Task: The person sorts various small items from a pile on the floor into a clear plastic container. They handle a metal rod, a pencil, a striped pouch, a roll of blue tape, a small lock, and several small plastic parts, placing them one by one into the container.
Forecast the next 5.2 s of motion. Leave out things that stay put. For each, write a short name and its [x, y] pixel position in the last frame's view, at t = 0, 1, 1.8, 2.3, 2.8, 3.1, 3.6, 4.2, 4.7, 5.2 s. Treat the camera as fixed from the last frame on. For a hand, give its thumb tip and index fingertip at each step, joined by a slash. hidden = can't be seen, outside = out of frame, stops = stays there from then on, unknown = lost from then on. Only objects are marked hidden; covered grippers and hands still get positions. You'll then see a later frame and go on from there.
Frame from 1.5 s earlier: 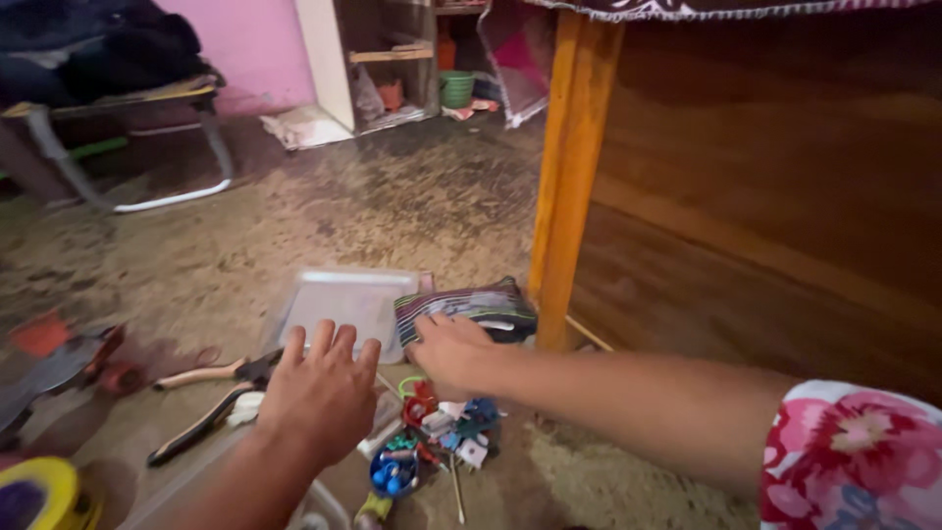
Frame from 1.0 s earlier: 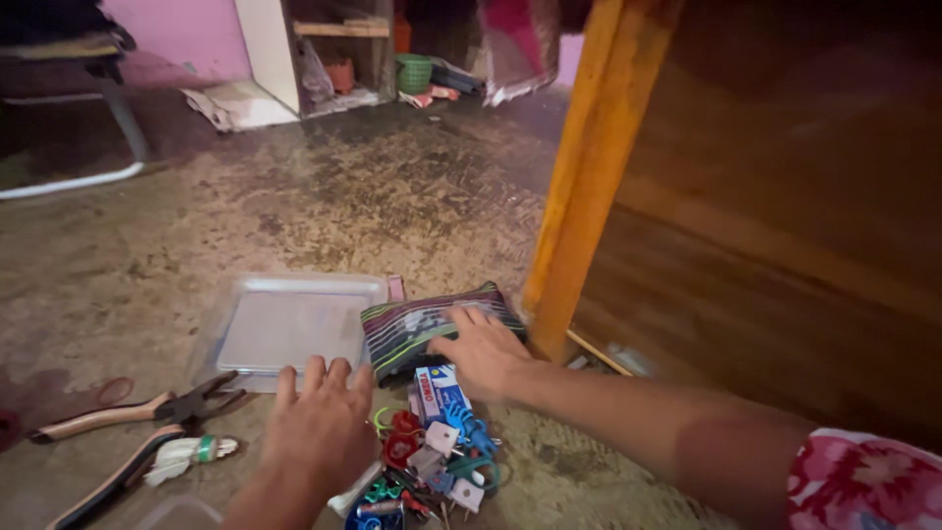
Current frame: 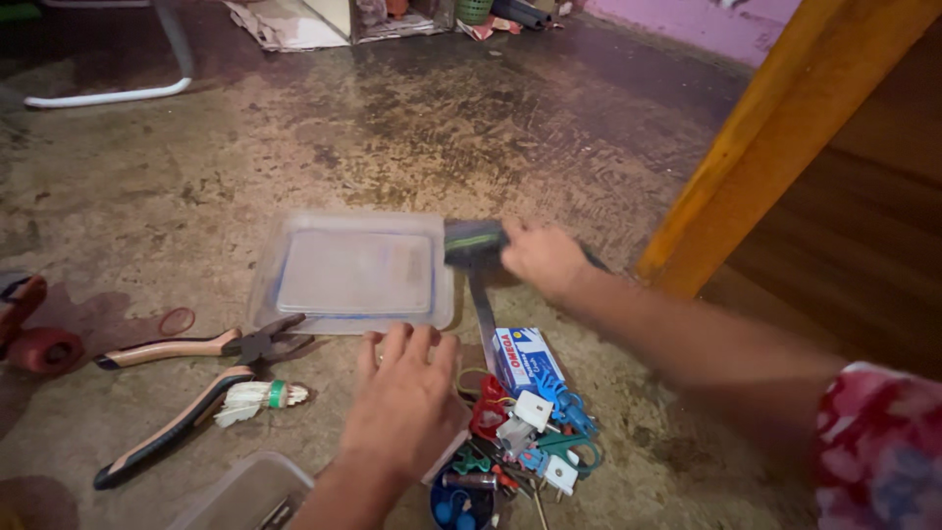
striped pouch: [508, 247] hidden hidden outside outside outside outside outside outside outside
left hand: [447, 402]/[450, 345] outside outside outside outside outside outside outside outside outside
right hand: [528, 268]/[525, 259] outside outside outside outside outside outside outside outside outside

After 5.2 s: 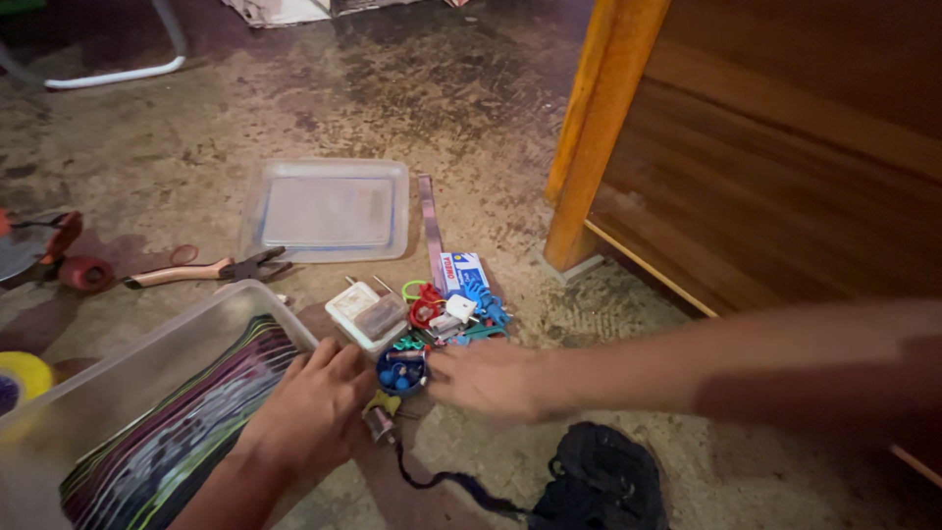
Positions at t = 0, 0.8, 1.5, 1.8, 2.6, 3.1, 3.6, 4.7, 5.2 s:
blue tape-like wheel: [400, 372] [400, 372] [417, 385] [423, 393] [429, 378] [433, 368] [414, 382] [85, 470] [70, 507]
small blue plastic part: [395, 378] [395, 378] hidden hidden hidden hidden hidden [318, 387] [247, 436]
dark battery: [406, 355] [406, 355] hidden hidden hidden hidden hidden [339, 406] [268, 452]
teal plastic part: [408, 342] [408, 342] hidden hidden hidden [460, 390] [456, 404] [386, 427] [316, 461]
small silver metal cylinder: [380, 424] [432, 409] [432, 437] stops
left hand: [358, 420]/[374, 385] [342, 438]/[362, 393] [351, 427]/[365, 394] [351, 429]/[366, 395] [371, 438]/[391, 405] [419, 428]/[391, 337] [423, 426]/[399, 336] [60, 477]/[99, 432] [147, 488]/[84, 450]
right hand: [485, 409]/[457, 393] [468, 432]/[437, 435] [461, 403]/[424, 387] [442, 398]/[421, 386] [434, 407]/[413, 383] [435, 335]/[425, 375] [418, 335]/[410, 380] [274, 370]/[308, 403] [200, 428]/[234, 457]

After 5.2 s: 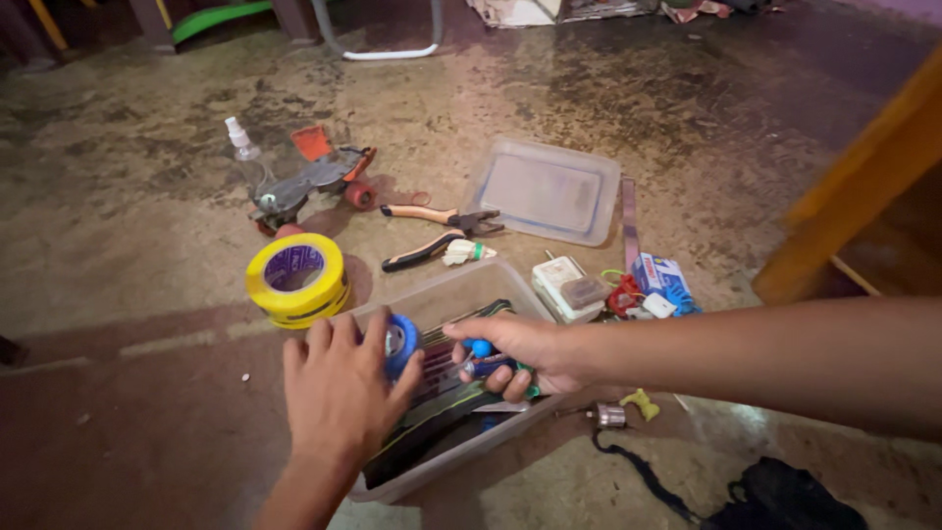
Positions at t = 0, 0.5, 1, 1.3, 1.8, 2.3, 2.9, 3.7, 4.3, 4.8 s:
blue tape-like wheel: [395, 344] [378, 359] [355, 368] stops
small blue plastic part: [478, 347] [481, 358] [462, 357] [464, 370] [435, 338] [425, 331] stops
dark battery: [489, 367] [490, 378] [485, 376] [485, 387] [488, 374] [497, 362] [465, 336] [457, 315] stops
teal plastic part: [530, 387] [529, 389] [526, 389] [526, 386] [526, 381] [527, 377] hidden hidden hidden [477, 420]
left hand: [413, 357]/[377, 315] [387, 364]/[361, 337] [443, 381]/[450, 345] [445, 384]/[466, 354] [429, 346]/[422, 332] [424, 355]/[402, 321] [464, 388]/[437, 335] [458, 383]/[440, 335] [438, 374]/[442, 342] [438, 383]/[437, 346]
right hand: [451, 328]/[466, 360] [470, 343]/[461, 360] [460, 378]/[448, 380] [467, 378]/[456, 376] [469, 340]/[460, 362] [485, 335]/[469, 344] [462, 315]/[467, 334] [481, 369]/[470, 362] [464, 366]/[454, 375] [453, 372]/[432, 372]

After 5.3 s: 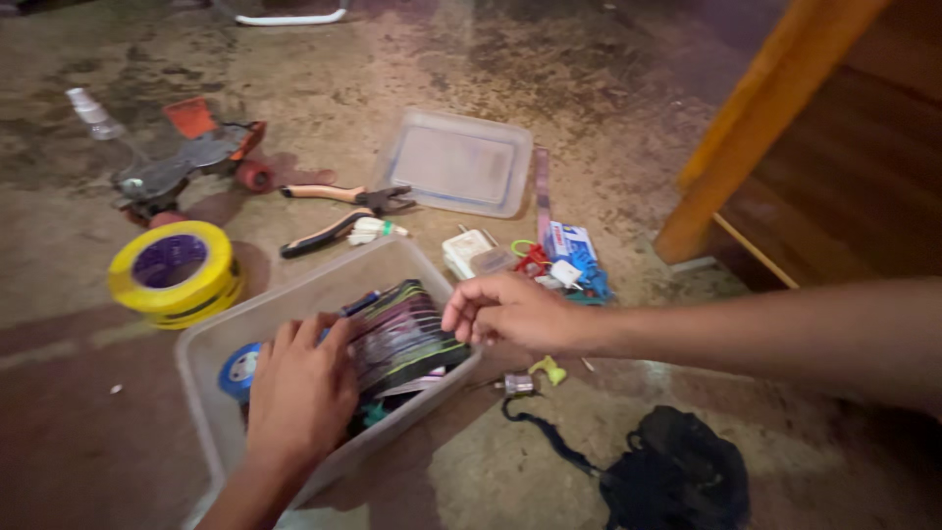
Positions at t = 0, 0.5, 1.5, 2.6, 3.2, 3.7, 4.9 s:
small silver metal cylinder: [517, 384] [522, 379] [544, 381] hidden [562, 369] hidden [558, 369]
thin metal rod: hidden [546, 303] [546, 303] [546, 303] [515, 277] hidden hidden
left hand: [350, 359]/[355, 331] [485, 362]/[497, 303] [476, 368]/[492, 312] [467, 377]/[494, 327] [449, 320]/[429, 249] [374, 285]/[363, 263] [491, 384]/[502, 319]
right hand: [479, 332]/[449, 330] [558, 391]/[536, 389] [542, 395]/[525, 385] [522, 380]/[524, 381] [537, 277]/[532, 267] [443, 331]/[446, 322] [554, 371]/[541, 350]

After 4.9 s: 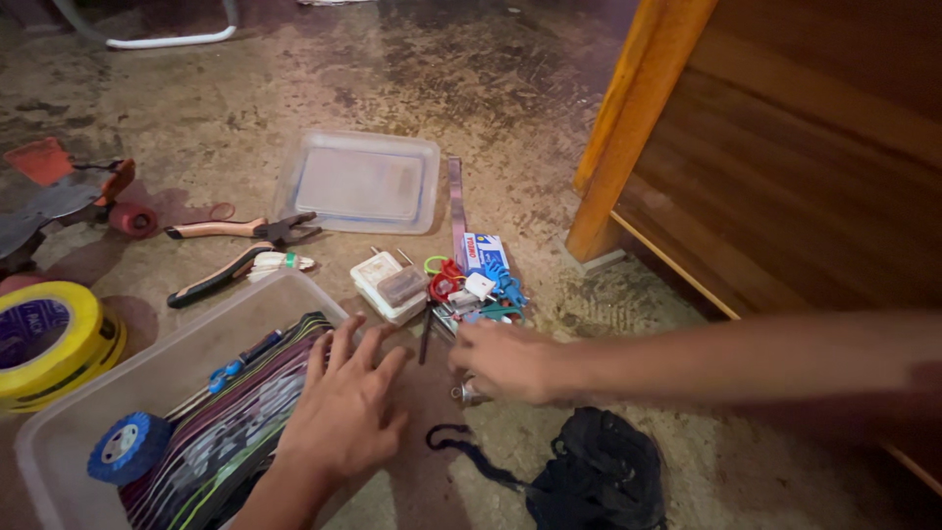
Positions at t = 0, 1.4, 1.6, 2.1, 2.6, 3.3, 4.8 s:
yellow-green plastic part: hidden [458, 370] [390, 335] [235, 358] hidden hidden hidden
small silver metal cylinder: [471, 392] [477, 444] stops
thin black stick: [425, 336] [425, 336] [425, 336] [425, 336] [425, 336] [414, 380] [430, 394]
left hand: [401, 420]/[408, 348] [398, 374]/[372, 311] [355, 338]/[313, 291] [388, 358]/[340, 290] [392, 401]/[379, 326] stops
right hand: [470, 392]/[457, 372] [462, 381]/[443, 369] [393, 342]/[387, 331] [402, 330]/[384, 308] [489, 384]/[427, 367] [463, 396]/[423, 385] [462, 391]/[457, 379]

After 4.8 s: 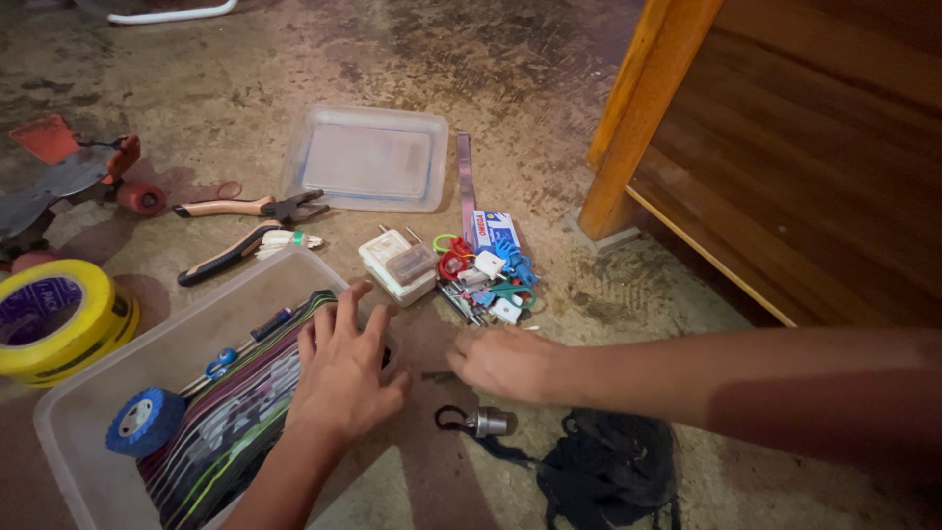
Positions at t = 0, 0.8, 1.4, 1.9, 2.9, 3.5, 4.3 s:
thin black stick: [442, 375] [340, 309] [322, 311] [326, 330] [284, 318] hidden hidden
left hand: [403, 382]/[390, 308] [328, 307]/[327, 294] [260, 313]/[284, 327] [278, 317]/[297, 330] [259, 308]/[276, 314] [276, 313]/[268, 301] [410, 368]/[398, 309]
right hand: [473, 372]/[468, 360] [370, 342]/[377, 318] [354, 318]/[338, 322] [352, 314]/[341, 337] [327, 353]/[315, 319] [336, 327]/[355, 341] [495, 380]/[471, 357]

